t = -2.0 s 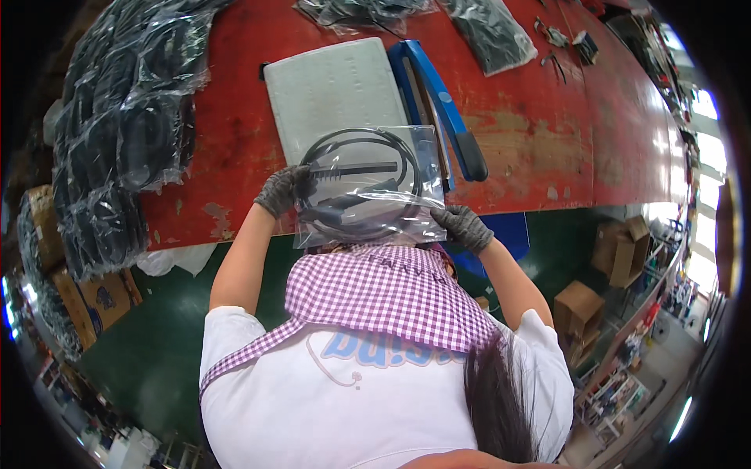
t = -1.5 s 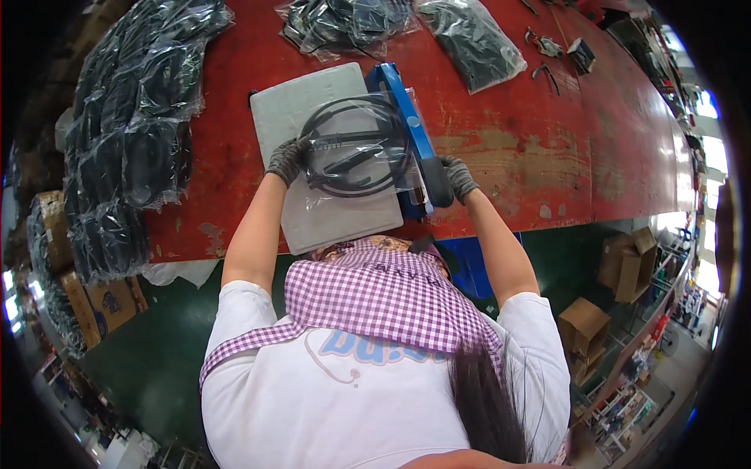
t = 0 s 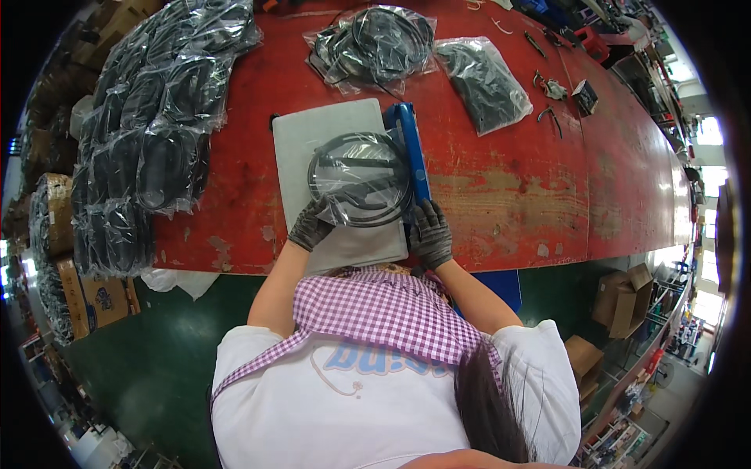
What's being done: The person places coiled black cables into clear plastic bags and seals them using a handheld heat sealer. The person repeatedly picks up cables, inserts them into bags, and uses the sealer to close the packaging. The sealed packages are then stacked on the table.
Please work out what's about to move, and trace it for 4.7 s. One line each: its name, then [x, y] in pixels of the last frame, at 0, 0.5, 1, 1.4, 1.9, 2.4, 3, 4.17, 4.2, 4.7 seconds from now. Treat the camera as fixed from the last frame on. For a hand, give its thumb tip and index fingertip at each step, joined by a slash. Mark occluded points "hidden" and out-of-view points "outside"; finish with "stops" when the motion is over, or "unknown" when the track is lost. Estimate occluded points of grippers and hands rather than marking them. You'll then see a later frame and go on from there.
clear bag with coiled black cable: [360, 179] [359, 180] [356, 179] [352, 176] [325, 180] [250, 221] [249, 214] stops
left hand: [323, 197]/[335, 190] [319, 189]/[328, 188] [322, 191]/[326, 193] [319, 197]/[324, 196] [287, 201]/[291, 199] [267, 221]/[246, 201] [311, 214]/[301, 197] [356, 241]/[340, 206] stops
right hand: [417, 229]/[418, 209] [415, 229]/[417, 210] [416, 228]/[416, 212] [417, 227]/[416, 211] [424, 219]/[437, 196] [421, 222]/[435, 199] [421, 225]/[433, 201] [493, 50]/[494, 53] [501, 38]/[501, 41] [493, 20]/[499, 22]

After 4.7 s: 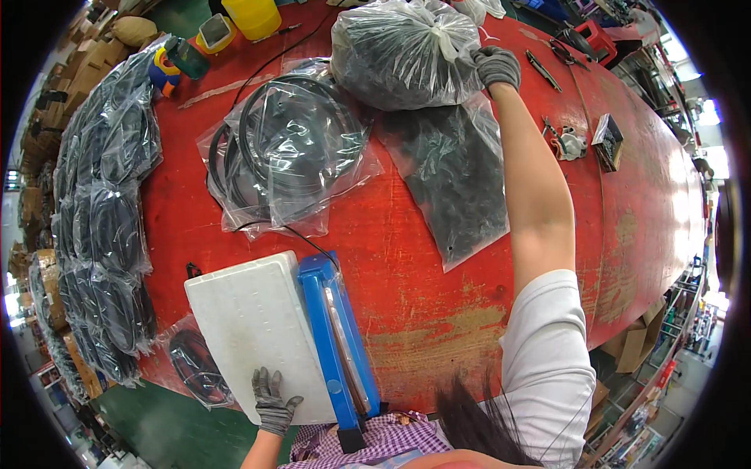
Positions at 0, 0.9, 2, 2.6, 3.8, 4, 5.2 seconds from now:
clear bag with coiled black cable: [299, 141] [299, 141] [299, 141] [299, 141] [296, 137] [322, 150] [307, 390]
small black coil spring: [476, 54] [507, 56] [447, 44] [452, 56] hidden hidden hidden
left hand: [300, 403]/[277, 375] [300, 401]/[275, 372] [301, 403]/[277, 374] [301, 401]/[277, 374] [306, 386]/[281, 359] [307, 382]/[282, 356] [261, 361]/[263, 357]
right hand: [476, 51]/[487, 51] [529, 63]/[519, 64] [449, 40]/[457, 39] [449, 74]/[446, 67] [273, 164]/[261, 175] [232, 160]/[229, 180] [375, 425]/[379, 424]

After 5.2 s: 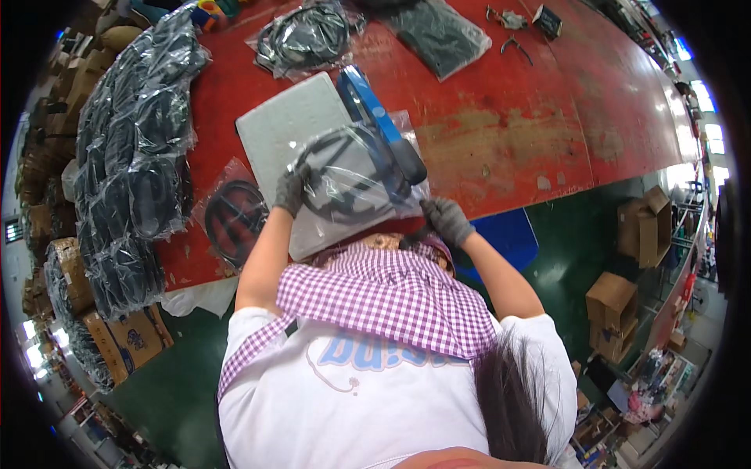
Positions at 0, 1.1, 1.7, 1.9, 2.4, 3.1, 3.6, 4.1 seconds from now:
clear bag with coiled black cable: [352, 174] [325, 157] [324, 158] [324, 158] [323, 159] [256, 202] [234, 219] [232, 223]
left hand: [306, 172]/[307, 169] [284, 174]/[287, 179] [298, 212]/[291, 213] [335, 213]/[339, 213] [342, 182]/[343, 185] [228, 211]/[226, 211] [223, 220]/[207, 216] [339, 221]/[321, 188]
right hand: [422, 203]/[425, 215] [384, 164]/[396, 133] [396, 179]/[394, 160] [398, 178]/[395, 160] [396, 179]/[394, 160] [405, 158]/[402, 142] [384, 103]/[385, 91] [356, 65]/[357, 61]

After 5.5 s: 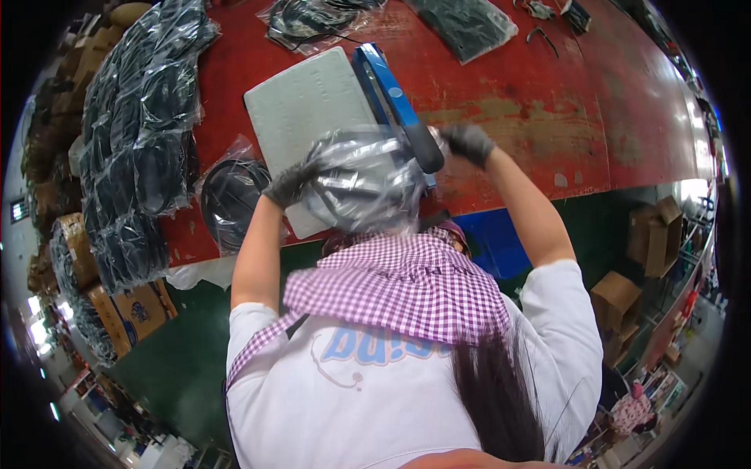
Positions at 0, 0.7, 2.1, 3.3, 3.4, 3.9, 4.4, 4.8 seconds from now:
clear bag with coiled black cable: [364, 179] [347, 137] [342, 136] [241, 201] [241, 203] [240, 214] [238, 213] [237, 206]
clear bag with coiled black cable: [329, 14] [329, 14] [329, 14] [329, 14] [329, 14] [329, 14] outside outside
left hand: [313, 165]/[324, 162] [303, 152]/[310, 150] [291, 148]/[308, 141] [243, 239]/[245, 232] [248, 236]/[249, 231] [261, 243]/[265, 240] [284, 249]/[285, 250] [268, 211]/[272, 213]
right hand: [443, 135]/[442, 138] [432, 156]/[431, 155] [409, 161]/[411, 137] [449, 101]/[444, 93] [438, 96]/[433, 89] [403, 42]/[398, 49] [383, 8]/[383, 17] outside

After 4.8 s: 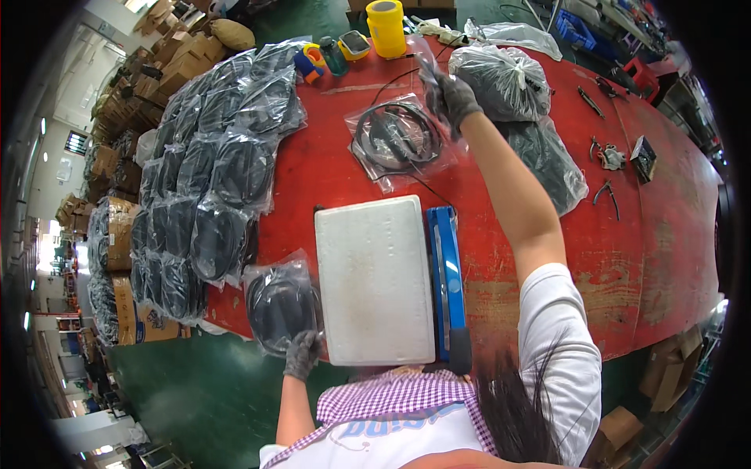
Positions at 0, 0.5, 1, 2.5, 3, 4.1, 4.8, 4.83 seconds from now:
clear bag with coiled black cable: [434, 88] [291, 378] [382, 357] [404, 279] [394, 286] [392, 291] [346, 303] [333, 307]
left hand: [312, 336]/[314, 338] [338, 306]/[377, 309] [340, 331]/[352, 324] [384, 310]/[374, 303] [381, 319]/[379, 316] [378, 324]/[382, 324] [323, 315]/[323, 312] [309, 316]/[310, 312]
right hand: [433, 81]/[434, 87] [352, 345]/[387, 363] [453, 358]/[452, 360] [475, 323]/[486, 307] [448, 337]/[455, 321] [449, 335]/[452, 322] [465, 313]/[469, 292] [465, 307]/[469, 286]

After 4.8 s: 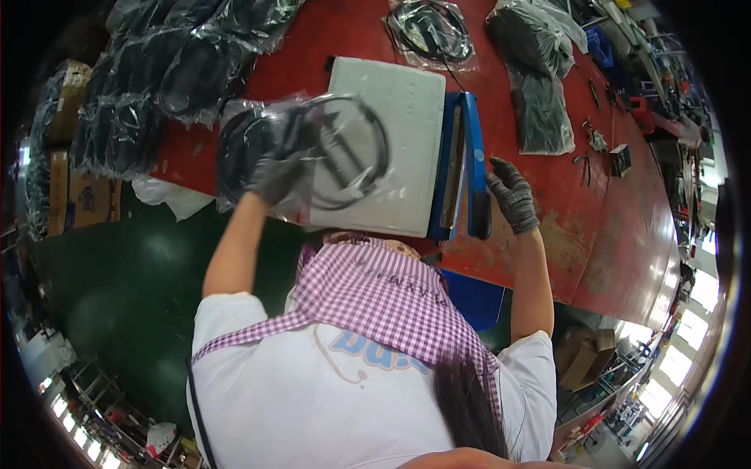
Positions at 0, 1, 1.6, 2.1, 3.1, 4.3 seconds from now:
clear bag with coiled black cable: [331, 152] [253, 175] [251, 160] stops
clear bag with coiled black cable: [431, 33] [425, 33] [378, 59] [367, 232] [391, 149] [400, 148]
left hand: [303, 155]/[304, 152] [209, 173]/[203, 164] [351, 114]/[370, 119] [322, 189]/[331, 186] [361, 156]/[360, 146] [365, 152]/[361, 147]
right hand: [489, 176]/[493, 160] [470, 42]/[468, 50] outside [445, 241]/[436, 248] [459, 195]/[478, 175] [445, 209]/[455, 190]

